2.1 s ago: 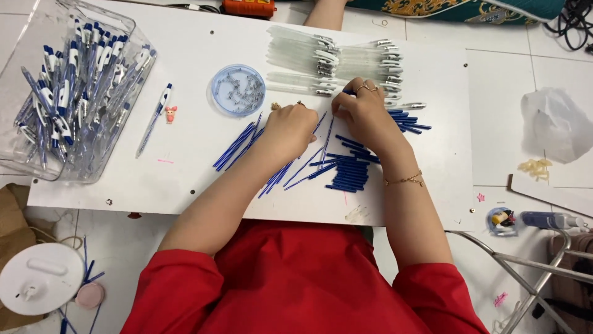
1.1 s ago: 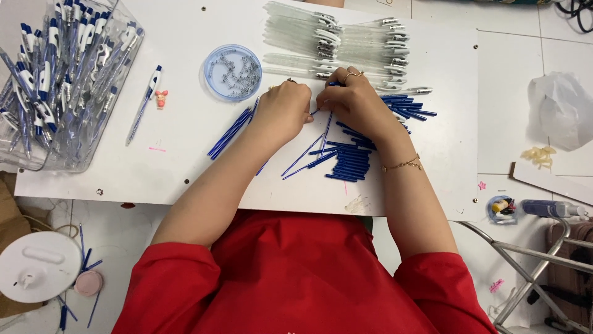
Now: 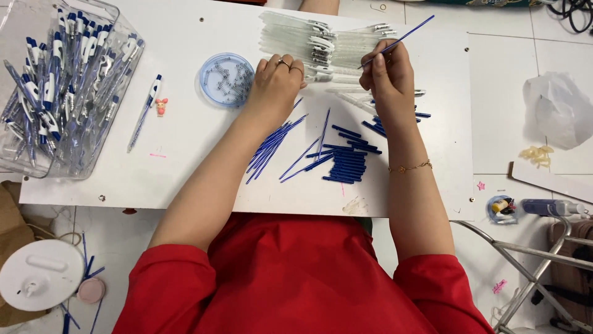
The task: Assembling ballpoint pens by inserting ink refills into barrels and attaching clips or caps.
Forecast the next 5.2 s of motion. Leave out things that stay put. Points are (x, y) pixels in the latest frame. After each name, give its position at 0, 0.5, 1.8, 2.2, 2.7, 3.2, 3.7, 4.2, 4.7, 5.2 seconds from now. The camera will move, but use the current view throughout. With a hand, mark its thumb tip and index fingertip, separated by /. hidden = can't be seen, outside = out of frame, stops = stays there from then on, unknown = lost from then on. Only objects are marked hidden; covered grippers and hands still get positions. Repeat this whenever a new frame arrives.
clear pen barrel with white clip: (306, 79) (311, 76) (299, 59) (300, 60) (297, 56) (294, 54) (296, 57) stops
thin blue ink refill: (397, 42) (384, 52) (357, 54) (358, 58) (355, 54) (351, 54) (352, 56) (351, 60) stops
short dark blue plunger tube: hidden hidden (404, 70) (397, 59) (403, 56) (388, 52) (384, 55) (380, 58) (377, 61) (375, 62)
left hand: (298, 81)/(297, 71) (311, 78)/(307, 77) (295, 56)/(295, 52) (296, 56)/(295, 52) (290, 51)/(290, 47) stops
right hand: (375, 55)/(373, 53) (361, 62)/(362, 57) (425, 54)/(417, 50) (420, 49)/(415, 44) (408, 50)/(396, 45) (382, 53)/(385, 51) (374, 57)/(377, 53) (373, 58)/(376, 55) (379, 58)/(374, 56) (377, 59)/(372, 59)

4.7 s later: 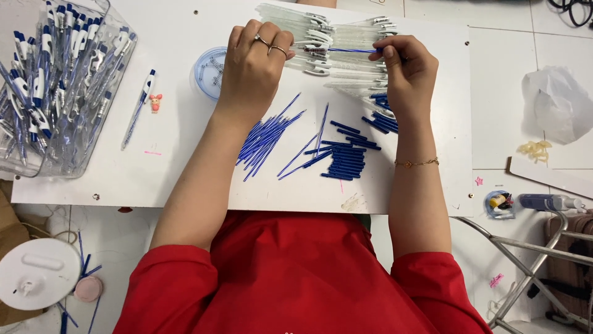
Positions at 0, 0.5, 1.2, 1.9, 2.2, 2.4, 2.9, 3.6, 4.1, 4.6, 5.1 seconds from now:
clear pen barrel with white clip: (296, 50) (296, 48) (299, 51) (322, 75) (321, 71) (322, 72) (153, 56) (124, 109) stops
short dark blue plunger tube: (380, 51) (378, 52) (371, 57) (349, 74) (353, 71) (348, 72) (175, 26) (135, 71) stops
thin blue ink refill: (322, 127) (322, 127) (322, 127) (322, 127) (322, 127) (322, 127) (322, 127) (322, 127) (318, 130) (350, 54) (332, 76)
left hand: (290, 41)/(290, 36) (289, 41)/(290, 36) (294, 45)/(292, 40) (311, 68)/(315, 70) (313, 65)/(314, 67) (314, 64)/(314, 65) (157, 63)/(150, 61) (219, 107)/(216, 100) (262, 126)/(258, 126) (247, 62)/(247, 54) (266, 39)/(267, 42)
right hand: (382, 47)/(377, 46) (380, 49)/(375, 49) (374, 51)/(367, 49) (357, 62)/(346, 50) (363, 57)/(350, 64) (352, 64)/(348, 78) (359, 59)/(361, 78) (336, 94)/(335, 86) (321, 124)/(318, 124) (360, 64)/(357, 62) (345, 76)/(343, 76)

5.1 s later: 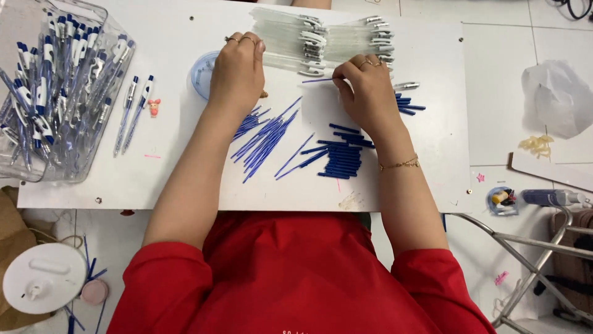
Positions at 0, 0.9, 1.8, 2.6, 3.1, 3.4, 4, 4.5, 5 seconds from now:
thin blue ink refill: (324, 80) (316, 101) (316, 101) (316, 101) (316, 101) (316, 101) (317, 92) (318, 82) (316, 85)
thin blue ink refill: hidden (293, 54) (198, 45) (241, 71) (275, 61) (304, 79) (304, 79) (301, 73) (307, 84)
clear pen barrel with white clip: hidden hidden (367, 70) (363, 83) (363, 84) (353, 85) (332, 87) (338, 77) (345, 76)
left hand: (260, 46)/(261, 49) (281, 66)/(288, 54) (206, 58)/(200, 58) (233, 85)/(227, 79) (275, 68)/(275, 62) (299, 82)/(299, 80) (304, 85)/(307, 77) (300, 79)/(301, 74) (316, 97)/(313, 87)
right hand: (338, 79)/(336, 79) (352, 96)/(355, 92) (363, 68)/(369, 74) (355, 78)/(364, 88) (353, 78)/(363, 85) (327, 104)/(337, 93) (323, 97)/(323, 80) (319, 87)/(318, 80) (316, 88)/(325, 73)

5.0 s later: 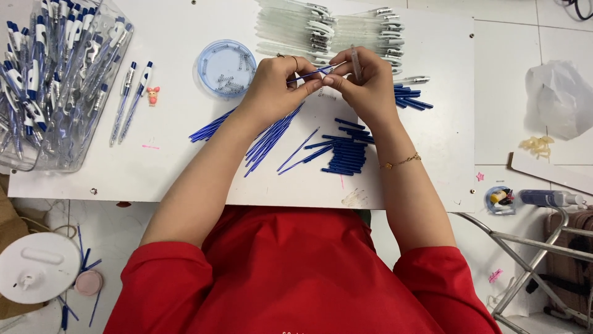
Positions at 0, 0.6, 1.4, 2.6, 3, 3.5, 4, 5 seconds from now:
thin blue ink refill: (313, 73) (301, 67) (295, 93) (297, 51) (301, 66) (306, 78) (308, 82) (291, 59)
clear pen barrel with white clip: (356, 65) (349, 70) (334, 93) (382, 64) (348, 88) hidden hidden (337, 125)
small metal spring: (327, 95) (327, 95) hidden hidden hidden (332, 78) (324, 80) (278, 25)
left hand: (322, 87)/(319, 77) (303, 79)/(300, 69) (297, 100)/(296, 94) (286, 59)/(301, 63) (289, 71)/(294, 72) (295, 82)/(300, 79) (299, 84)/(303, 84) (294, 61)/(294, 61)
right hand: (323, 78)/(333, 62) (333, 82)/(336, 76) (329, 99)/(329, 94) (405, 37)/(373, 65) (334, 99)/(337, 84) (341, 78)/(340, 73) (330, 80)/(329, 77) (342, 145)/(338, 138)

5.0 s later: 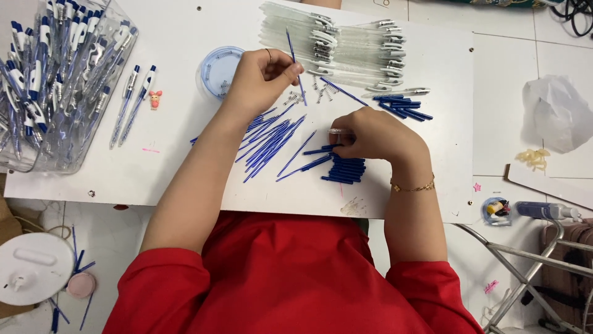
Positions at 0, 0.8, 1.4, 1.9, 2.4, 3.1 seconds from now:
thin blue ink refill: (296, 68) (308, 64) (307, 64) (294, 48) stops
clear pen barrel with white clip: (339, 133) (364, 100) (364, 99) (376, 91) (384, 88) (386, 80)
short dark blue plunger tube: hidden (330, 103) (333, 99) (333, 87) (353, 76) (330, 85)
small metal spring: (288, 35) (291, 35) (289, 35) (270, 21) stops
left hand: (300, 69)/(299, 70) (314, 69)/(310, 72) (313, 70)/(309, 71) (301, 54)/(297, 53) stops
right hand: (343, 153)/(340, 146) (333, 113)/(335, 104) (335, 110)/(337, 101) (335, 100)/(339, 80) (343, 86)/(350, 84) (336, 90)/(345, 87)

